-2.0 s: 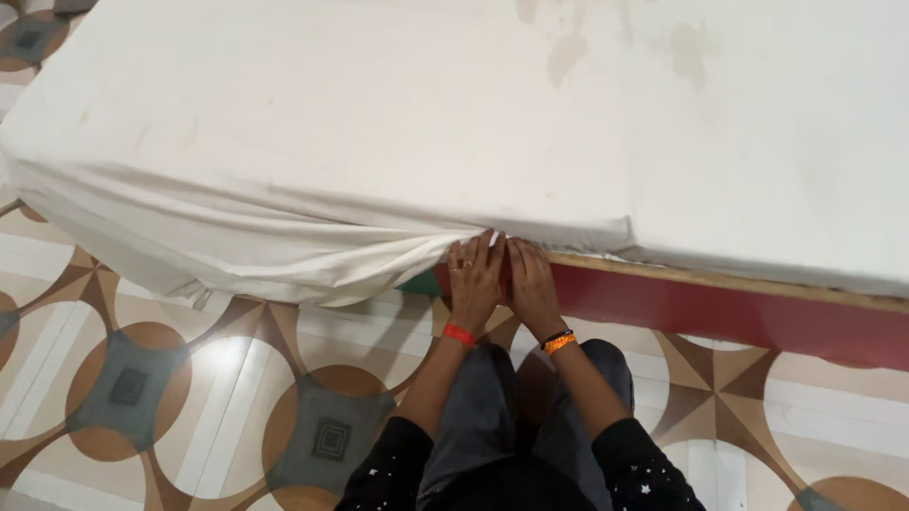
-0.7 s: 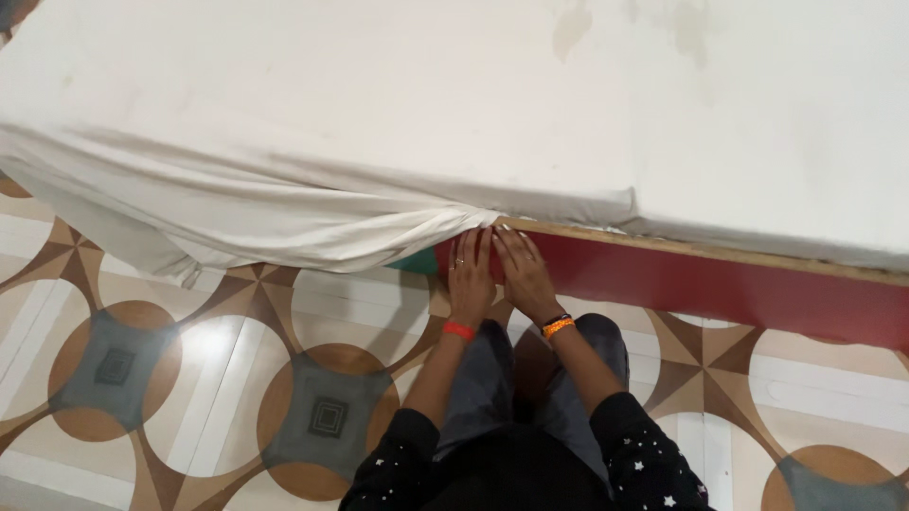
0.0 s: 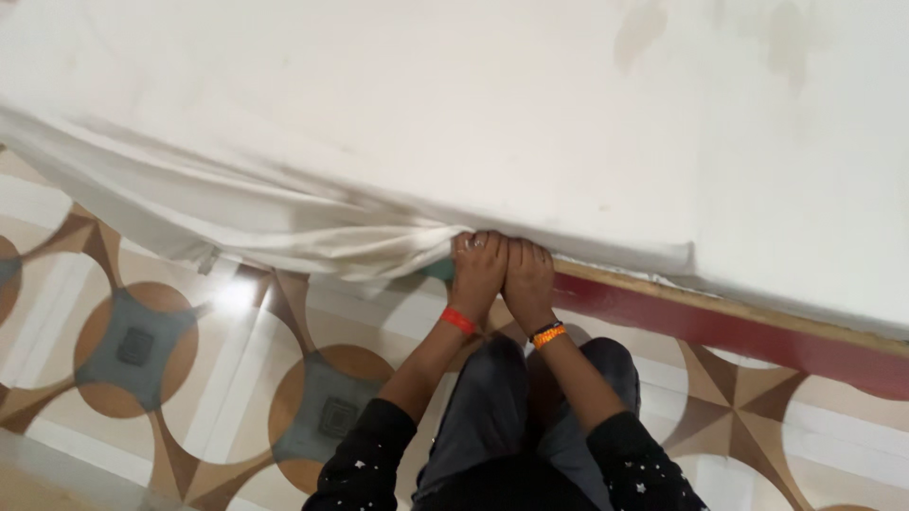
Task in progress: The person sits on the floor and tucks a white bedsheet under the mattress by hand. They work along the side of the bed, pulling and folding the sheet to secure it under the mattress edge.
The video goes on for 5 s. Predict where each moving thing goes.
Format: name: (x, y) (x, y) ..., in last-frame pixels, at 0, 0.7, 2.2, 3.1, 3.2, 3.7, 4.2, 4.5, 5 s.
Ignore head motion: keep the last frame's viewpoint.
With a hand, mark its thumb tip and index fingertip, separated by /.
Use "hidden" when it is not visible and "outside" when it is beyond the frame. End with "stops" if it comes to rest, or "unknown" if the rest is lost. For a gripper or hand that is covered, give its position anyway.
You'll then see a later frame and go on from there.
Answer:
white bedsheet: (469, 128) (476, 126) (476, 126) (447, 130) (451, 139) (449, 138) (449, 125) (444, 129) (449, 153)
left hand: (500, 257)/(499, 243) (503, 305)/(509, 266) (512, 297)/(519, 262) (466, 247)/(462, 225) (466, 251)/(463, 228) (469, 303)/(458, 268) (443, 259)/(432, 223) (439, 247)/(437, 225) (441, 256)/(435, 227)
right hand: (504, 261)/(507, 241) (527, 309)/(523, 269) (547, 302)/(539, 269) (471, 249)/(470, 217) (470, 255)/(470, 223) (482, 281)/(469, 252) (451, 267)/(444, 232) (446, 251)/(447, 229) (457, 263)/(445, 229)

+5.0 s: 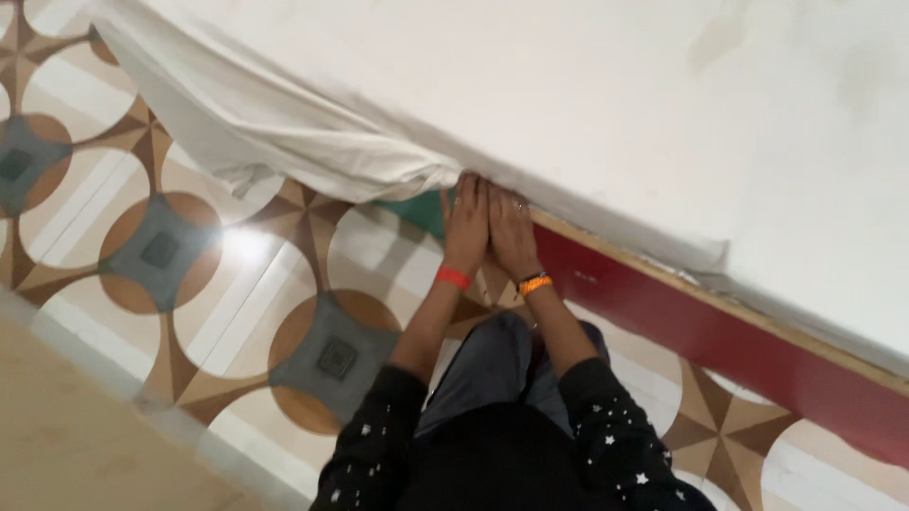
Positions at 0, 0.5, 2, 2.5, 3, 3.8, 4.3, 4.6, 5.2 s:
white bedsheet: (518, 102) (532, 86) (513, 61) (497, 72) (518, 74) (506, 85) (519, 87) (518, 89) (535, 93)
left hand: (483, 204)/(484, 174) (503, 214)/(508, 183) (446, 205)/(448, 165) (452, 171)/(453, 157) (453, 217)/(453, 182) (463, 174)/(460, 177) (477, 198)/(478, 174) (528, 233)/(540, 203) (535, 225)/(544, 204)
right hand: (496, 214)/(493, 178) (516, 230)/(520, 192) (465, 202)/(458, 167) (441, 200)/(454, 158) (473, 238)/(468, 204) (454, 203)/(468, 171) (485, 223)/(484, 182) (553, 232)/(562, 205) (549, 242)/(565, 208)

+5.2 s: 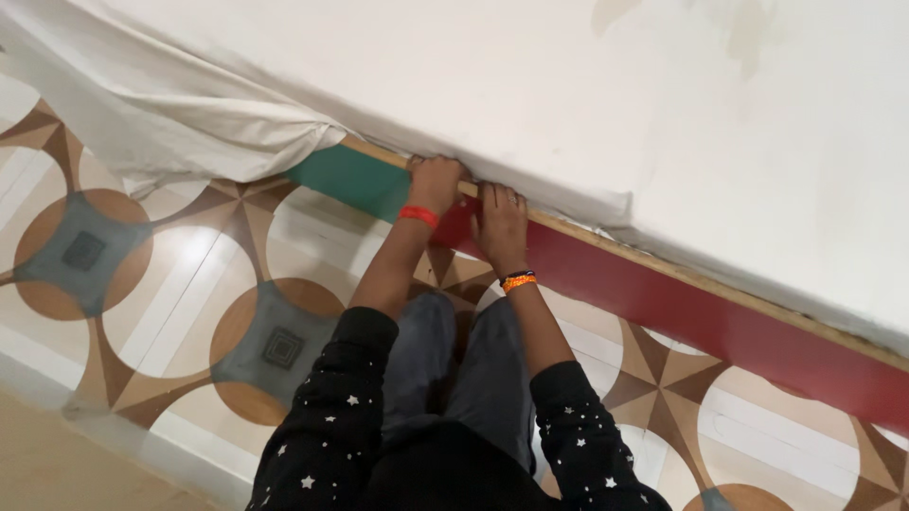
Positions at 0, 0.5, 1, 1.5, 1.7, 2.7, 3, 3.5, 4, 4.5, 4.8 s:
white bedsheet: (454, 78) (454, 78) (454, 78) (454, 78) (454, 78) (341, 64) (358, 60) (345, 70) (353, 64) (368, 71) (368, 61)
left hand: (461, 202)/(469, 181) (462, 201)/(468, 184) (466, 208)/(468, 181) (378, 207)/(384, 179) (353, 192)/(344, 153) (313, 148)/(320, 120) (324, 153)/(330, 126) (328, 149)/(333, 140) (288, 168)/(295, 132) (280, 141)/(287, 105) (295, 130)/(297, 113)
right hand: (472, 217)/(483, 181) (464, 216)/(480, 183) (469, 210)/(479, 183) (458, 206)/(465, 181) (392, 194)/(386, 157) (331, 147)/(327, 120) (333, 147)/(330, 125) (336, 153)/(340, 135) (330, 153)/(323, 120) (310, 153)/(299, 111) (303, 151)/(306, 117)

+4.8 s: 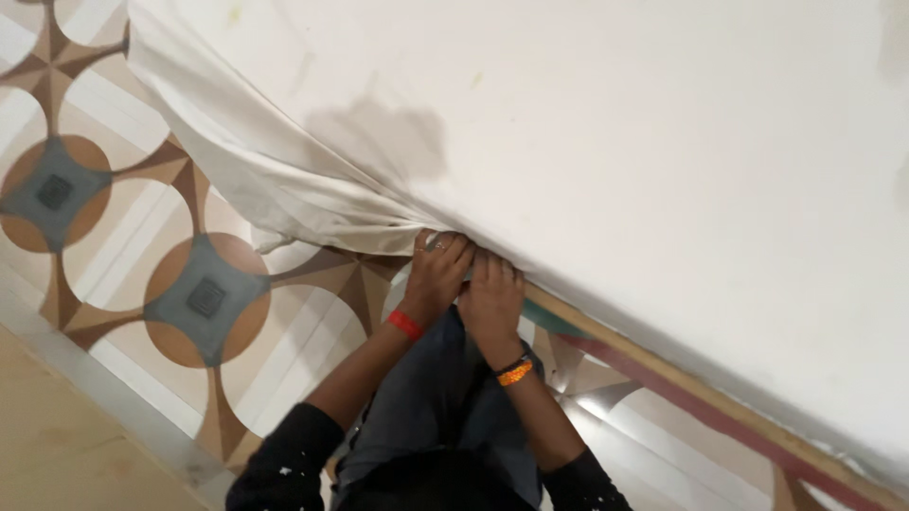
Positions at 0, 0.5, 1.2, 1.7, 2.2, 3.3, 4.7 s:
white bedsheet: (525, 142) (542, 155) (515, 167) (510, 156) (515, 169) (470, 162) (464, 135)
left hand: (469, 266)/(474, 246) (470, 256)/(473, 240) (460, 298)/(477, 271) (496, 265)/(499, 251) (465, 307)/(463, 267) (439, 235)/(434, 223) (406, 224)/(407, 209)
right hand: (470, 283)/(480, 248) (475, 282)/(481, 246) (503, 318)/(505, 280) (496, 278)/(502, 259) (498, 317)/(482, 282) (421, 258)/(440, 224) (407, 238)/(413, 205)

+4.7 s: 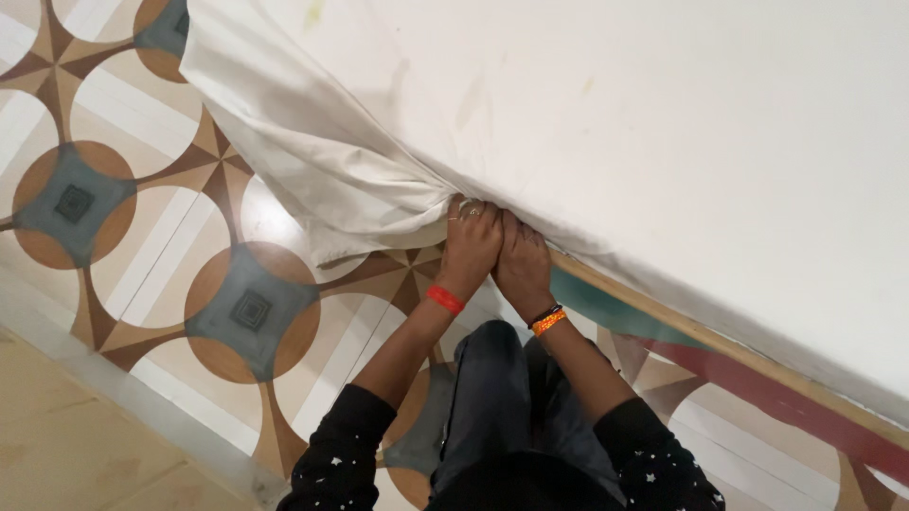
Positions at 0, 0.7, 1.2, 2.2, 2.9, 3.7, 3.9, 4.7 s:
white bedsheet: (561, 131) (605, 158) (592, 145) (592, 135) (555, 124) (588, 156) (578, 151) (586, 141)
left hand: (497, 227)/(497, 212) (496, 270)/(497, 230) (509, 244)/(513, 211) (493, 288)/(492, 244) (454, 212)/(454, 188) (468, 252)/(470, 220) (462, 242)/(460, 205) (454, 197)/(455, 179)
right hand: (495, 241)/(505, 208) (516, 292)/(513, 253) (511, 249)/(518, 218) (525, 286)/(511, 252) (465, 231)/(465, 193) (481, 275)/(472, 244) (491, 253)/(483, 212) (463, 225)/(462, 192)

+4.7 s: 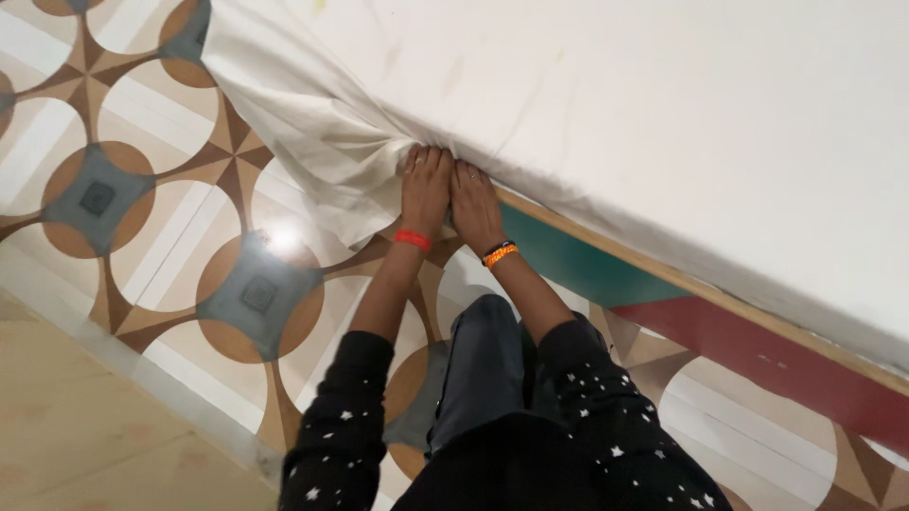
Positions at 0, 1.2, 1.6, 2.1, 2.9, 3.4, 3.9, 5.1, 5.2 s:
white bedsheet: (561, 111) (625, 70) (674, 34) (632, 83) (507, 126) (505, 99) (504, 98) (489, 92) (485, 95)
left hand: (445, 170)/(446, 154) (546, 280)/(551, 260) (543, 279)/(551, 262) (550, 271)/(563, 259) (513, 246)/(529, 216) (443, 190)/(448, 166) (451, 188)/(451, 170) (407, 172)/(406, 151) (410, 166)/(407, 152)
right hand: (454, 195)/(452, 164) (569, 268)/(580, 253) (614, 219)/(619, 210) (579, 268)/(582, 262) (520, 253)/(525, 218) (457, 184)/(462, 175) (463, 187)/(464, 177) (414, 183)/(413, 154) (421, 179)/(416, 156)

